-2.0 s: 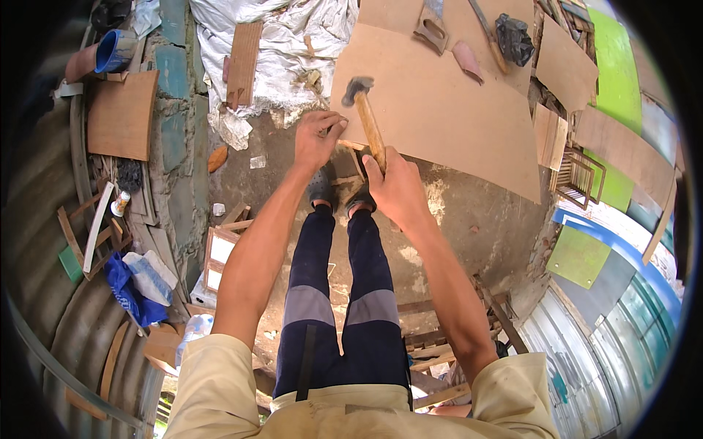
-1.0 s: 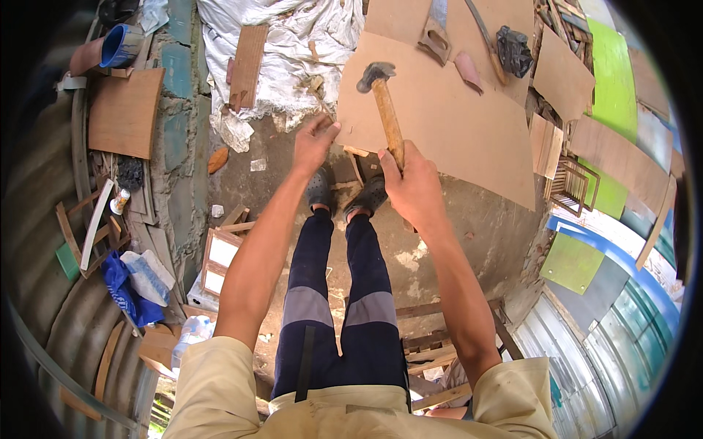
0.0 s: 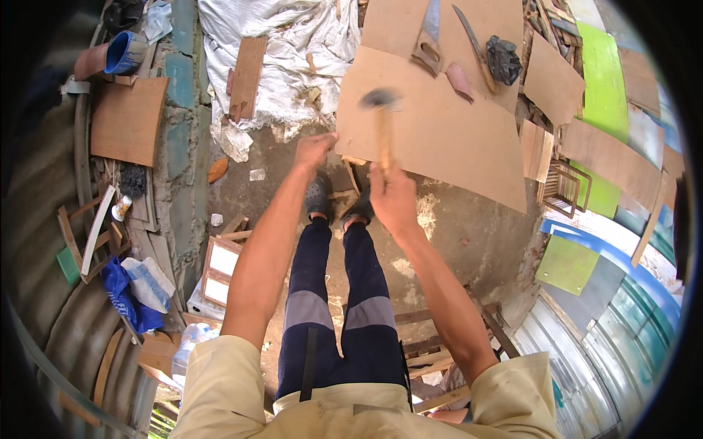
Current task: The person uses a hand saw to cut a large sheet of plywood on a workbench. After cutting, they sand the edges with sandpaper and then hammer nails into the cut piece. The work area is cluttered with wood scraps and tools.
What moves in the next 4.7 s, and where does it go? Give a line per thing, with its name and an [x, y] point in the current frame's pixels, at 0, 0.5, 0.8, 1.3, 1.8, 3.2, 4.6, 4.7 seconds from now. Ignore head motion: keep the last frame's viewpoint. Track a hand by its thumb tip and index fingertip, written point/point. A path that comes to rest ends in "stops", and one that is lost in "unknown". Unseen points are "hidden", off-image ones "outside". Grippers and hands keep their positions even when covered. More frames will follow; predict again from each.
wooden-handled claw hammer: [384, 137] [366, 152] [372, 157] [373, 140] [366, 160] [404, 126] stops
left hand: [337, 136]/[336, 139] [336, 134]/[334, 136] [336, 135]/[335, 135] [329, 136]/[328, 137] [332, 136]/[329, 138] [339, 145]/[324, 145] [353, 77]/[339, 89] [354, 76]/[333, 86]
right hand: [376, 163]/[383, 175] [365, 170]/[378, 180] [368, 172]/[379, 184] [363, 173]/[372, 187] [364, 185]/[374, 198] [385, 148]/[407, 156] [382, 155]/[404, 162] [382, 154]/[404, 162]

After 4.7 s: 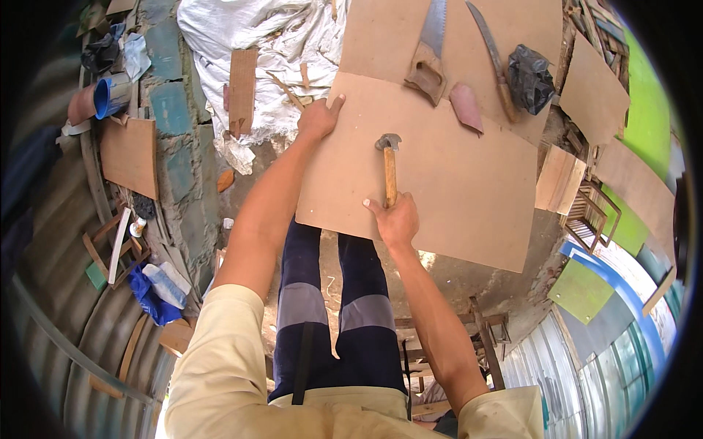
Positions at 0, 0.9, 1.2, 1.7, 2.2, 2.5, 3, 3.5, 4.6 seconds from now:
wooden-handled claw hammer: [390, 173] [402, 201] [400, 200] [399, 197] [397, 193] [480, 236] [535, 270] [531, 258] [523, 251]
left hand: [345, 99]/[326, 107] [294, 167]/[303, 177] [294, 160]/[304, 175] [314, 116]/[310, 123] [334, 102]/[317, 94] [379, 193]/[366, 157] [461, 241]/[459, 206] [462, 253]/[465, 208] [473, 250]/[497, 227]
right hand: [365, 202]/[389, 211] [381, 220]/[395, 235] [381, 219]/[395, 233] [385, 218]/[396, 234] [378, 210]/[387, 228] [462, 237]/[469, 243] [527, 263]/[515, 264] [526, 256]/[514, 257] [518, 247]/[505, 246]

